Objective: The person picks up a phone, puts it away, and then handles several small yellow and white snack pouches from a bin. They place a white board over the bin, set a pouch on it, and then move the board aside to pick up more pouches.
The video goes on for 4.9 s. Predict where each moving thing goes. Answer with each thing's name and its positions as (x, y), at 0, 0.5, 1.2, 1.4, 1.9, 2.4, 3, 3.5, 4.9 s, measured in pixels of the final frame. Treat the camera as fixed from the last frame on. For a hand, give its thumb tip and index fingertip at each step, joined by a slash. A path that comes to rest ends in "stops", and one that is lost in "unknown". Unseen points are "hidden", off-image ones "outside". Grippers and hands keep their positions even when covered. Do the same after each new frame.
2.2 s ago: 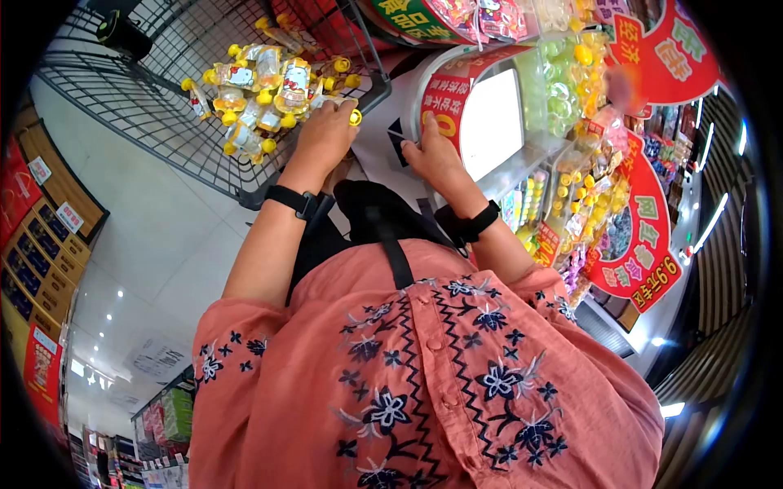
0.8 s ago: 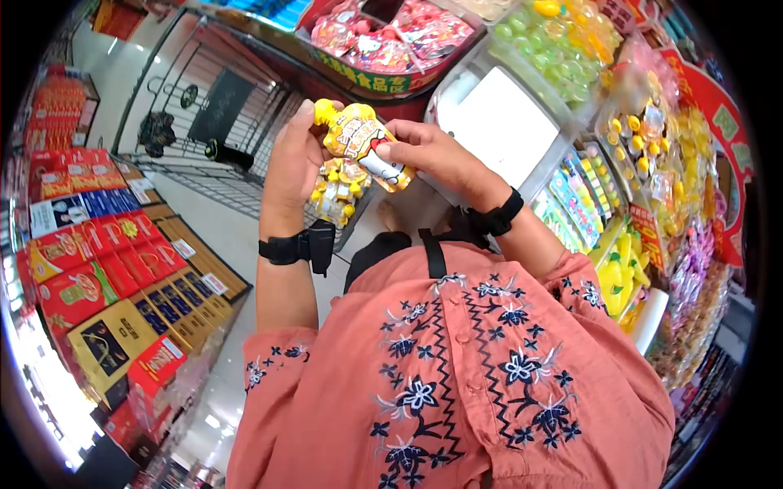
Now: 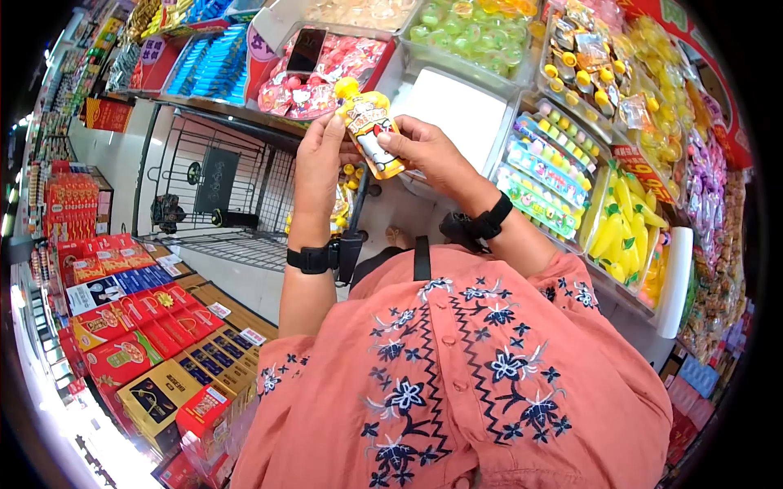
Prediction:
yellow Hello Kitty spout pouch: (371, 131) (373, 117) (405, 118) (414, 87) (407, 61) stops
left hand: (344, 120)/(354, 119) (364, 120)/(364, 117) (387, 111)/(393, 108) (375, 115)/(382, 117) (332, 153)/(340, 153) (322, 171)/(330, 169) (331, 178)/(337, 179) (338, 181)/(344, 182) (318, 185)/(317, 186)
right hand: (381, 135)/(375, 134) (387, 127)/(381, 129) (409, 84)/(407, 84) (417, 58)/(417, 58) (404, 45)/(404, 34) (399, 51)/(385, 43) (410, 51)/(396, 43) (413, 57)/(401, 48) (367, 182)/(368, 187)

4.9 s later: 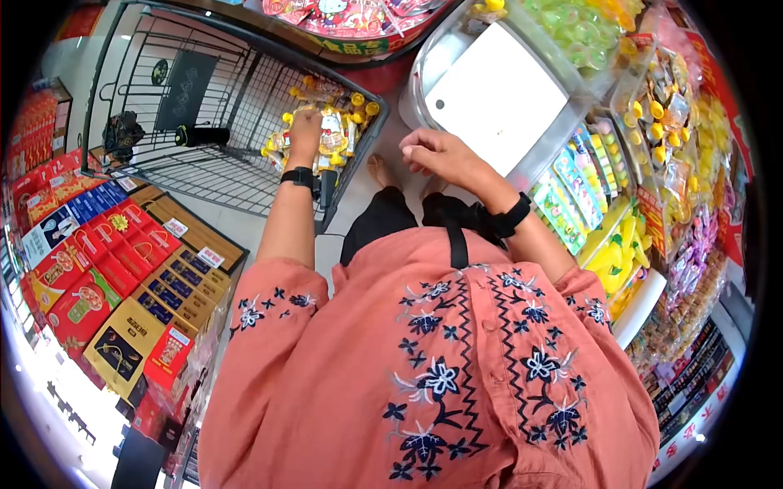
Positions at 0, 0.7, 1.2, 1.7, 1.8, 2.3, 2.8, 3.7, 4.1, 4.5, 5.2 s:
yellow Hello Kitty spout pouch: hidden hidden (326, 139) (359, 105) (383, 86) (417, 86) (402, 88) (416, 65) (454, 62) (488, 19) (482, 17)
left hand: (319, 115)/(316, 115) (329, 148)/(325, 151) (295, 136)/(292, 135) (253, 63)/(278, 63) (282, 75)/(306, 70) (371, 98)/(384, 102) (334, 85)/(361, 100) (411, 72)/(411, 57) (470, 76)/(464, 51) (490, 36)/(481, 14) (465, 26)/(455, 18)
right hand: (407, 149)/(402, 152) (394, 147)/(392, 152) (354, 124)/(351, 88) (390, 125)/(356, 108) (425, 109)/(382, 84) (473, 105)/(423, 91) (473, 115)/(418, 107) (470, 82)/(434, 89) (497, 57)/(486, 33) (505, 1)/outside (497, 11)/outside

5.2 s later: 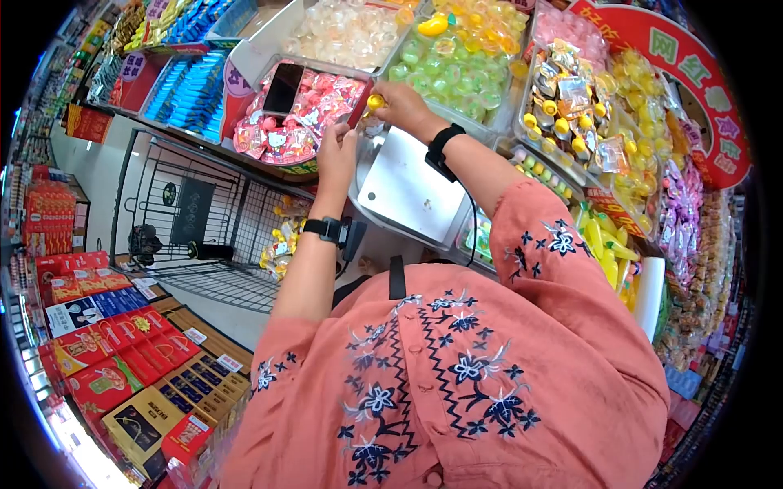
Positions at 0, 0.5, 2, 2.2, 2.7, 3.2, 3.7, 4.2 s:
yellow Hello Kitty spout pouch: hidden hidden hidden hidden hidden hidden (289, 235) (334, 185)
left hand: (353, 132)/(348, 127) (342, 160)/(337, 154) (287, 188)/(287, 183) (260, 201)/(261, 197) (311, 235)/(306, 234) (327, 239)/(317, 236) (285, 235)/(289, 233) (324, 188)/(334, 164)
right hand: (376, 108)/(374, 95) (382, 117)/(380, 106) (373, 71)/(378, 64) (354, 65)/(348, 68) (313, 228)/(318, 233) (326, 227)/(329, 231) (305, 217)/(310, 213) (311, 162)/(315, 145)

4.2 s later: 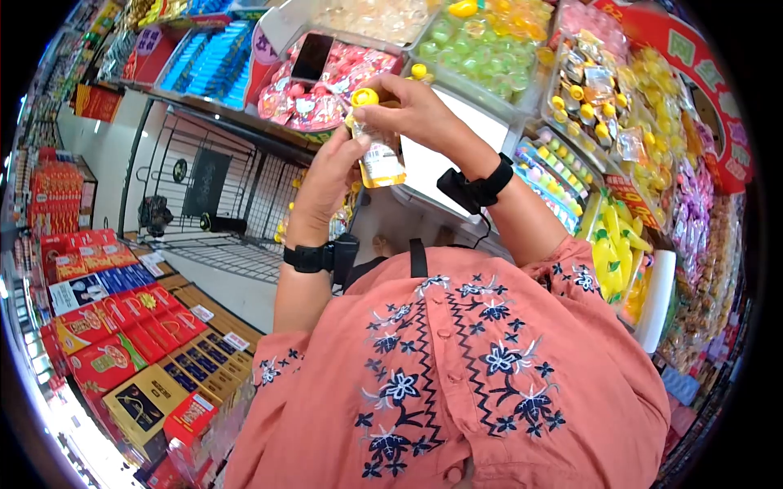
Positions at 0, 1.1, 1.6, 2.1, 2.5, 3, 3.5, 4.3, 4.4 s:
yellow Hello Kitty spout pouch: (377, 142) (398, 107) (422, 106) (413, 119) (405, 123) (400, 131) (376, 124) (402, 90) (404, 92)
left hand: (368, 142)/(375, 123) (406, 141)/(389, 108) (424, 141)/(421, 134) (394, 110)/(395, 107) (383, 107)/(386, 111) (383, 119)/(391, 122) (350, 114)/(359, 117) (394, 84)/(397, 87) (396, 86)/(397, 86)
right hand: (358, 115)/(359, 101) (433, 87)/(415, 95) (445, 80)/(418, 81) (433, 92)/(413, 97) (436, 101)/(417, 106) (425, 105)/(410, 114) (415, 120)/(408, 131) (412, 68)/(413, 56) (409, 70)/(411, 59)

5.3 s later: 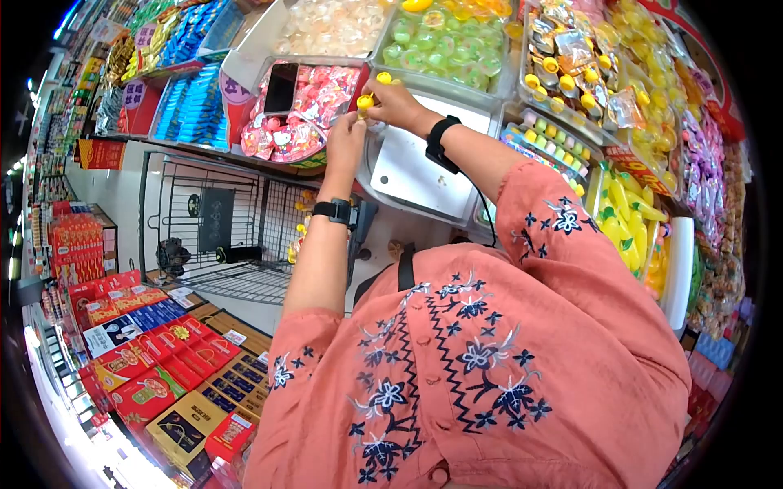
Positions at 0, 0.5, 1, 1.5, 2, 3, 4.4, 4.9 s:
yellow Hello Kitty spout pouch: hidden hidden hidden hidden hidden hidden (284, 226) (295, 194)
left hand: (362, 122)/(354, 114) (361, 133)/(354, 128) (375, 141)/(369, 136) (348, 165)/(346, 158) (310, 214)/(311, 209) (313, 225)/(318, 221) (263, 223)/(274, 232) (250, 189)/(272, 188)
right hand: (365, 110)/(366, 96) (375, 120)/(372, 102) (381, 134)/(386, 129) (382, 139)/(376, 130) (376, 120)/(373, 101) (372, 123)/(361, 103) (307, 210)/(307, 200) (284, 173)/(284, 175)

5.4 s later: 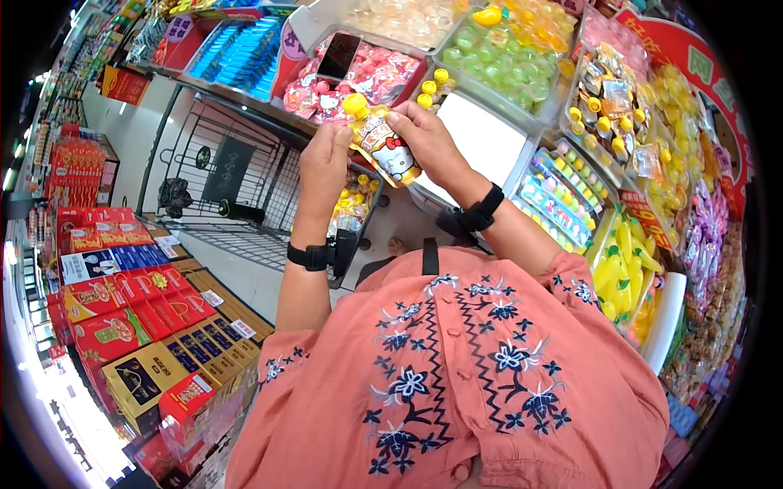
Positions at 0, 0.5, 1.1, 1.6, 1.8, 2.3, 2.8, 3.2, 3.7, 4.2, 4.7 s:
yellow Hello Kitty spout pouch: (383, 141) (380, 151) (385, 148) (379, 143) (389, 132) (394, 127) (389, 129) (391, 105) (418, 113) (421, 118) (422, 120)
left hand: (348, 130)/(350, 141) (349, 125)/(361, 131) (354, 129)/(365, 136) (345, 122)/(358, 131) (361, 128)/(369, 135) (374, 138)/(385, 144) (371, 145)/(379, 150) (387, 91)/(377, 81) (420, 111)/(407, 99) (418, 116)/(414, 105) (419, 123)/(420, 108)
right hand: (389, 116)/(385, 125) (388, 124)/(386, 133) (391, 120)/(388, 133) (393, 123)/(394, 134) (403, 114)/(402, 125) (412, 110)/(410, 122) (410, 125)/(408, 134) (410, 97)/(410, 102) (450, 115)/(445, 116) (461, 128)/(455, 128) (458, 132)/(452, 132)

